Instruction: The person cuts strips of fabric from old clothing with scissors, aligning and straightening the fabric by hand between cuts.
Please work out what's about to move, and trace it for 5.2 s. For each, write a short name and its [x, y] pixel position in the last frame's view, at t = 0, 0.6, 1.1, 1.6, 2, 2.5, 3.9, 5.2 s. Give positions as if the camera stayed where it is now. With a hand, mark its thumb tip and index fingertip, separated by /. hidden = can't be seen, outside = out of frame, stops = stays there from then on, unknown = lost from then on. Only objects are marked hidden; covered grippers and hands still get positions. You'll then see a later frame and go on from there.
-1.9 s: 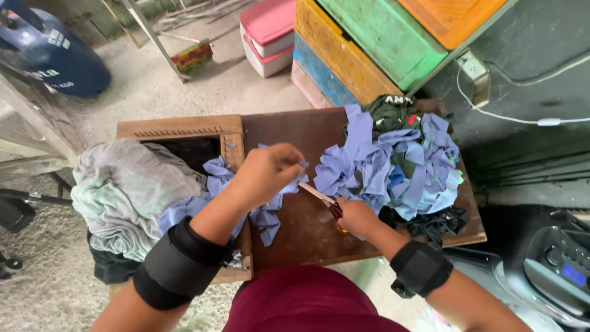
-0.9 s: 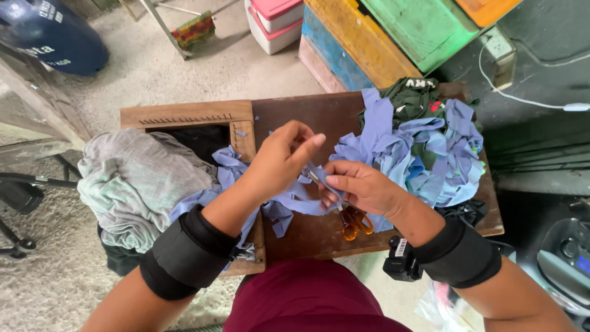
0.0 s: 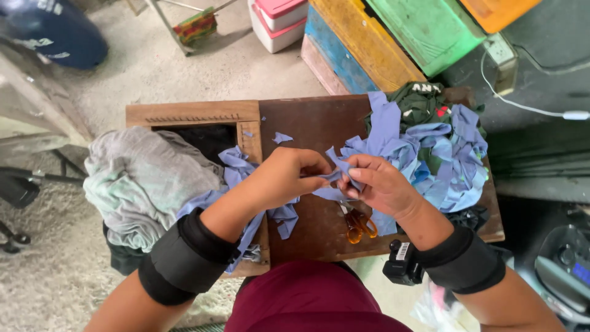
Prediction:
light blue fabric strip: [336, 172] [342, 172] [340, 197] [367, 201] [345, 197] [342, 199] [368, 191] [373, 195]
left hand: [325, 188]/[326, 177] [335, 173]/[338, 159] [335, 190]/[342, 181] [353, 223]/[362, 221] [337, 195]/[342, 191] [337, 185]/[340, 183] [367, 197]/[368, 190] [367, 199]/[382, 176]
right hand: [355, 173]/[345, 177] [343, 172]/[334, 162] [354, 192]/[348, 169] [368, 179]/[369, 181] [369, 195]/[367, 189] [355, 195]/[361, 187] [362, 205]/[363, 194] [381, 181]/[374, 187]

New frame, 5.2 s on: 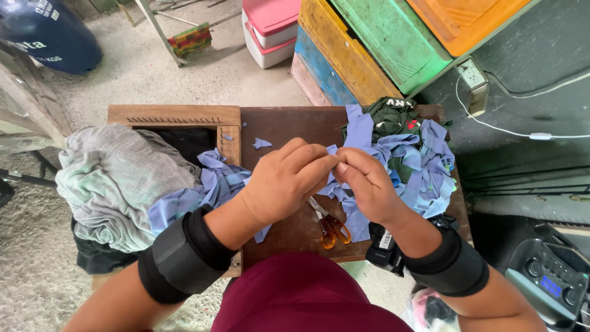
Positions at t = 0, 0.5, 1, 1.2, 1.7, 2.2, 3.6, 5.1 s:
light blue fabric strip: [333, 177] [329, 171] [337, 168] [339, 165] [340, 157] [331, 173] [327, 199] [310, 196]
left hand: [326, 179]/[337, 154] [323, 175]/[325, 161] [332, 178]/[341, 156] [332, 173]/[339, 157] [333, 169]/[339, 153] [323, 179]/[322, 168] [320, 203]/[318, 194] [311, 178]/[307, 175]
right hand: [342, 166]/[336, 173] [331, 165]/[336, 162] [344, 169]/[340, 165] [347, 168]/[342, 165] [355, 163]/[348, 162] [342, 175]/[339, 178] [329, 208]/[332, 197] [320, 219]/[320, 213]

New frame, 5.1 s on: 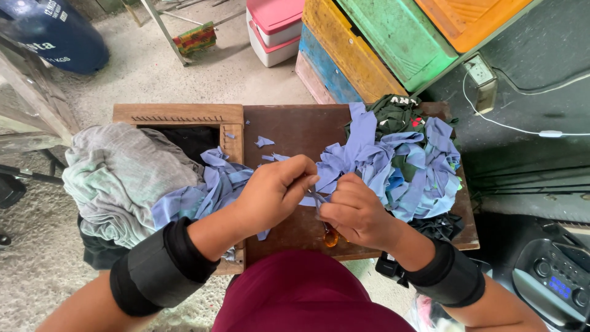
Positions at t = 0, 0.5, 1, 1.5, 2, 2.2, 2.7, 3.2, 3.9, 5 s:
orange-handled scissors: [328, 227] [328, 227] [328, 227] [328, 227] [326, 215] [329, 208] [338, 197] [333, 190] [338, 209] [340, 198]
light blue fabric strip: [314, 197] [320, 204] [318, 211] [303, 190] [300, 198] [291, 195] [291, 183] [289, 186] [276, 185] [287, 181]
left hand: [315, 180]/[311, 176] [312, 207]/[301, 204] [310, 234]/[291, 229] [297, 208]/[295, 202] [293, 195]/[303, 192] [296, 205]/[285, 201] [295, 192]/[277, 188] [293, 196]/[292, 186] [288, 196]/[293, 182] [298, 193]/[301, 178]
right hand: [325, 221]/[324, 214] [325, 217]/[329, 206] [333, 235]/[346, 225] [333, 206]/[333, 192] [334, 237]/[334, 211] [341, 230]/[341, 216] [357, 236]/[353, 191] [352, 229]/[348, 185] [366, 240]/[341, 209] [363, 236]/[342, 201]

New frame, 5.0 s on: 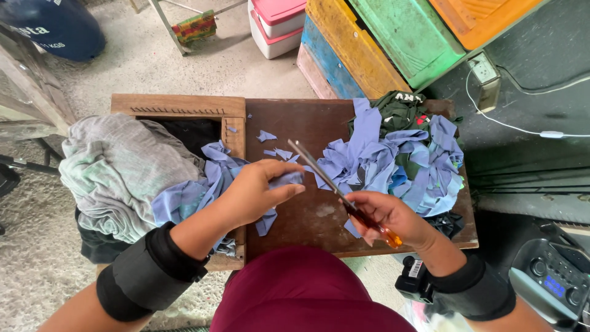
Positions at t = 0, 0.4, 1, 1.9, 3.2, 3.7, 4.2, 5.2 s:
orange-handled scissors: [347, 202] [348, 187] [339, 192] [335, 206] [333, 228] [336, 202] [326, 197] [333, 218]
light blue fabric strip: [289, 180] [293, 174] [296, 168] [293, 167] [294, 203] [302, 202] [281, 183] [286, 190]
left hand: [300, 192]/[304, 177] [300, 179]/[299, 176] [292, 174]/[294, 171] [291, 185]/[302, 152] [295, 211]/[309, 209] [303, 215]/[313, 210] [292, 190]/[283, 177] [242, 206]/[241, 169]
right hand: [364, 237]/[343, 202] [351, 225]/[347, 179] [344, 231]/[340, 183] [361, 233]/[334, 206] [359, 261]/[330, 224] [352, 235]/[336, 210] [339, 221]/[338, 207] [360, 200]/[359, 193]

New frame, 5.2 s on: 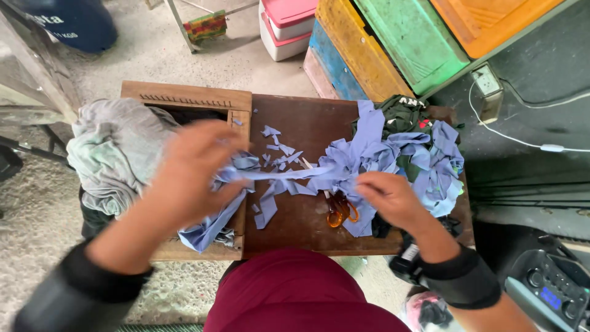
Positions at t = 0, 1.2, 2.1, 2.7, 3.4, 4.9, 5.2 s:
light blue fabric strip: [288, 174] [324, 192] [312, 166] [319, 192] [309, 183] [298, 187] [308, 188]
left hand: [244, 183]/[246, 146] [301, 212]/[310, 190] [270, 175]/[280, 169] [308, 195]/[312, 179] [260, 181]/[258, 169] [280, 176]/[280, 176] [285, 193]/[286, 190]
right hand: [359, 191]/[358, 184] [356, 196]/[348, 187] [362, 175]/[357, 164] [328, 185]/[323, 177] [360, 191]/[350, 183] [323, 188]/[315, 184] [328, 183]/[324, 181]

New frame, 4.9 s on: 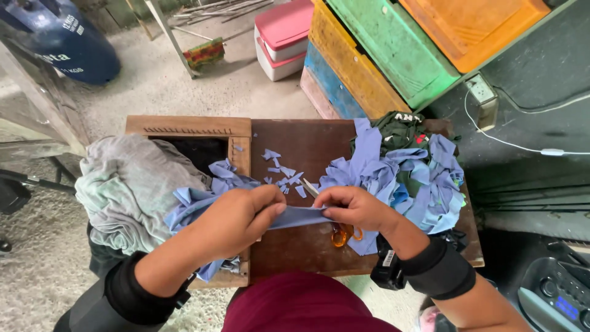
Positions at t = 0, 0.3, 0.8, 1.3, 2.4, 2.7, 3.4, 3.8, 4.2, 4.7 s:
light blue fabric strip: [301, 216] [311, 217] [305, 217] [289, 217] [314, 214] [303, 216] [285, 223] [330, 213] [341, 210] [343, 201]
left hand: [283, 209]/[283, 209] [288, 226]/[289, 223] [259, 241]/[258, 237] [231, 204]/[231, 219] [281, 227]/[275, 228] [259, 226]/[251, 232] [228, 238]/[216, 238] [330, 226]/[336, 188] [325, 205]/[337, 201] [333, 206]/[335, 198]
right hand: [326, 214]/[318, 210] [331, 209]/[326, 207] [351, 193]/[344, 193] [358, 210]/[354, 208] [354, 206]/[343, 202] [358, 202]/[352, 203] [359, 203]/[348, 202] [341, 218]/[334, 203] [366, 210]/[366, 201] [354, 208]/[346, 194]

